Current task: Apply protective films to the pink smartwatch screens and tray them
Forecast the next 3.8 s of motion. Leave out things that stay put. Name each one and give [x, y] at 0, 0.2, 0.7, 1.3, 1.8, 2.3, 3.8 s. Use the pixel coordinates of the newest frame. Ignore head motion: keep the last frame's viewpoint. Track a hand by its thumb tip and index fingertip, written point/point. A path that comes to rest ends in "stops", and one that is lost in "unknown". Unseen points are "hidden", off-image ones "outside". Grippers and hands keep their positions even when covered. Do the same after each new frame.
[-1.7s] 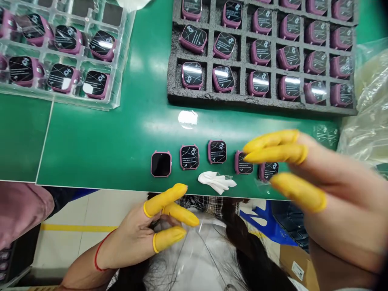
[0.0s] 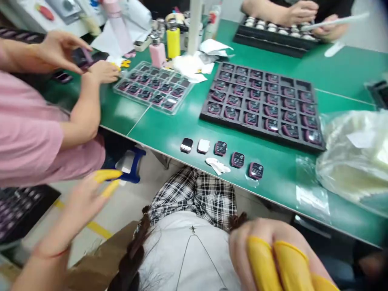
pink smartwatch: [203, 146] [203, 146] [205, 155] [205, 158] [207, 158] stops
left hand: [142, 172]/[141, 162] [192, 156]/[197, 137] [206, 157]/[211, 142] [208, 163]/[210, 146] [210, 163]/[212, 146] [211, 160]/[211, 149] [211, 165]/[214, 147]
right hand: outside [250, 220]/[240, 228] [209, 163]/[208, 154] [211, 163]/[209, 165] [213, 160]/[211, 166] [208, 162]/[206, 161] [216, 165]/[215, 166]

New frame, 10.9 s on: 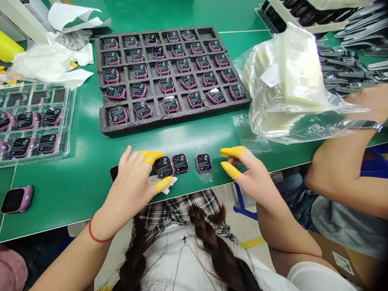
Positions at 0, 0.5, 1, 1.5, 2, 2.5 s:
pink smartwatch: [204, 162] [204, 162] [206, 163] [211, 169] [176, 149] [178, 163]
left hand: [165, 175]/[160, 158] [179, 173]/[176, 149] [202, 169]/[200, 154] [207, 176]/[205, 158] [179, 161]/[172, 143] [175, 170]/[174, 155]
right hand: [225, 163]/[222, 152] [210, 161]/[206, 149] [206, 163]/[200, 152] [205, 168]/[203, 167] [220, 144]/[212, 143] [222, 145]/[218, 140]

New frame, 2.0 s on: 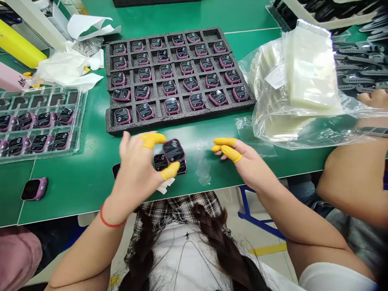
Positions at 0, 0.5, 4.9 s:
pink smartwatch: [173, 150] [177, 164] outside
left hand: [176, 162]/[170, 145] [173, 171]/[173, 156] outside

